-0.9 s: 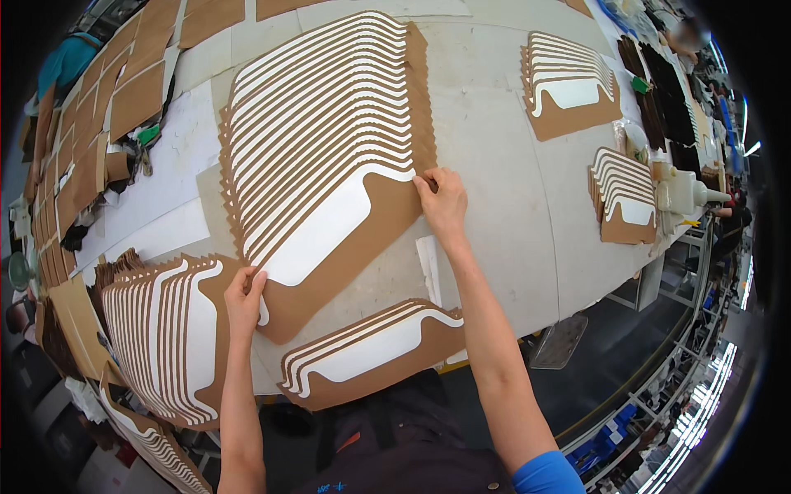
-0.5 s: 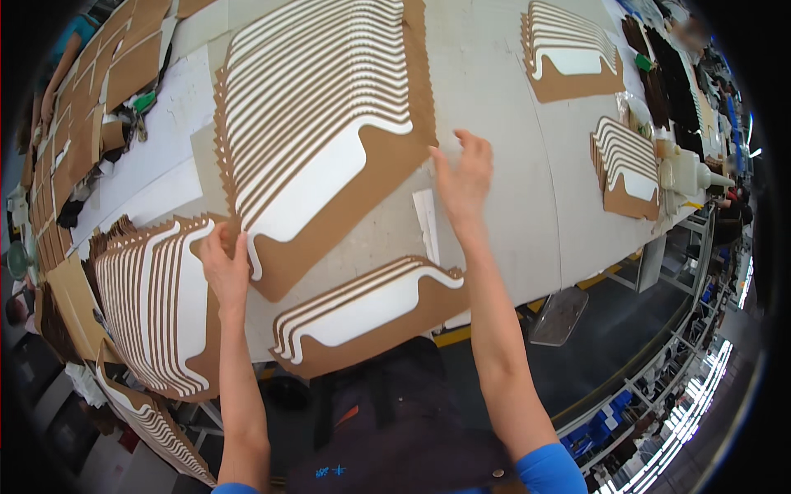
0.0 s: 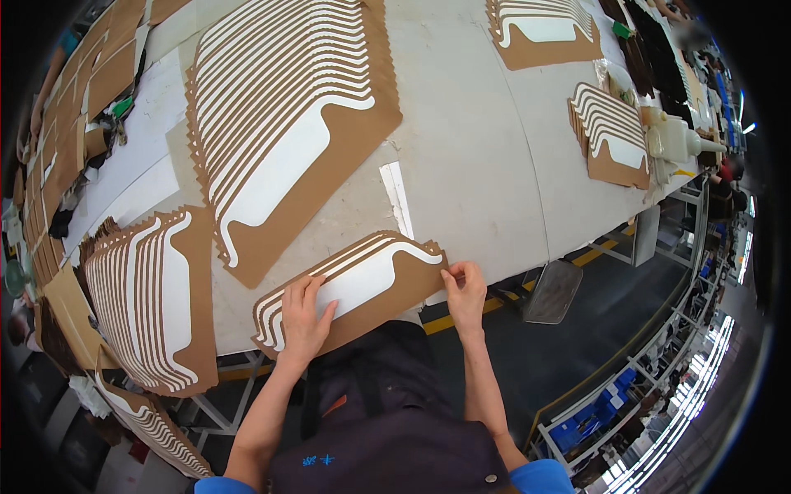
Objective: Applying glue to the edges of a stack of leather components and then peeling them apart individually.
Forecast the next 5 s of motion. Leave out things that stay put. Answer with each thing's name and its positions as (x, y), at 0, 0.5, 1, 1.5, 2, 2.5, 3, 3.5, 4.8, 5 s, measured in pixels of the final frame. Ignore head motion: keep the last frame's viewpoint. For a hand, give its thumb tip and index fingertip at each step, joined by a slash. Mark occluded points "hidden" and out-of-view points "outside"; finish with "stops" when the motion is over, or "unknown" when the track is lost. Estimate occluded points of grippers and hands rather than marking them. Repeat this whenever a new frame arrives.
brown leather piece with white insert: (358, 291) (378, 301) (293, 190) (299, 183) (295, 182) (295, 182) (295, 182) (295, 182) hidden hidden
brown leather piece with white insert: hidden (337, 283) (337, 283) (337, 283) (337, 283) (352, 283) (349, 351) (303, 224) (299, 197) (302, 196)
left hand: (334, 305)/(320, 278) (307, 332)/(297, 318) (229, 237)/(228, 230) (234, 228)/(232, 228) (228, 227)/(218, 222) (337, 298)/(326, 273) (314, 321)/(307, 307) (235, 279)/(235, 270) (231, 246)/(230, 244) (235, 255)/(223, 248)
right hand: (445, 276)/(452, 270) (480, 312)/(488, 303) (386, 112)/(389, 112) (389, 116)/(393, 118) (399, 126)/(408, 117) (433, 275)/(445, 273) (426, 376)/(438, 382) (405, 146)/(404, 145) (418, 172)/(429, 160) (439, 259)/(453, 249)

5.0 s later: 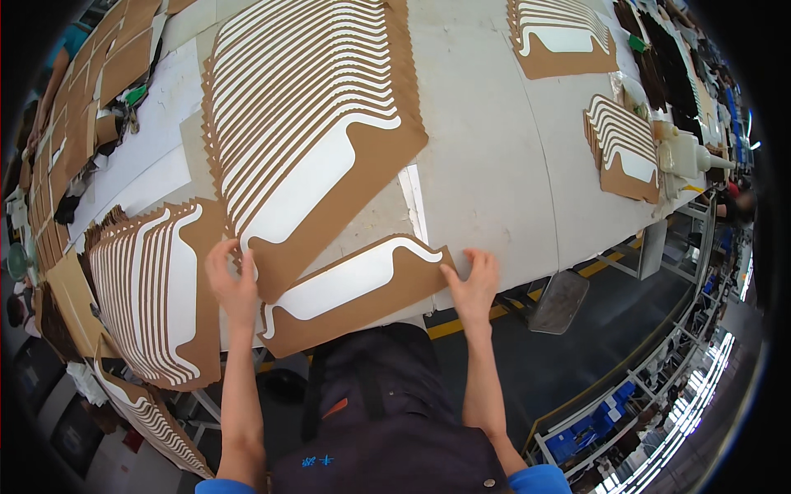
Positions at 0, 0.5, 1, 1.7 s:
brown leather piece with white insert: (356, 291) (369, 338) (319, 211) (323, 206)
left hand: (246, 252)/(234, 244) (325, 349)/(331, 327) (254, 233)/(254, 228) (258, 233)/(255, 229)
right hand: (452, 265)/(466, 256) (449, 322)/(457, 314) (416, 147)/(420, 149) (412, 149)/(419, 151)

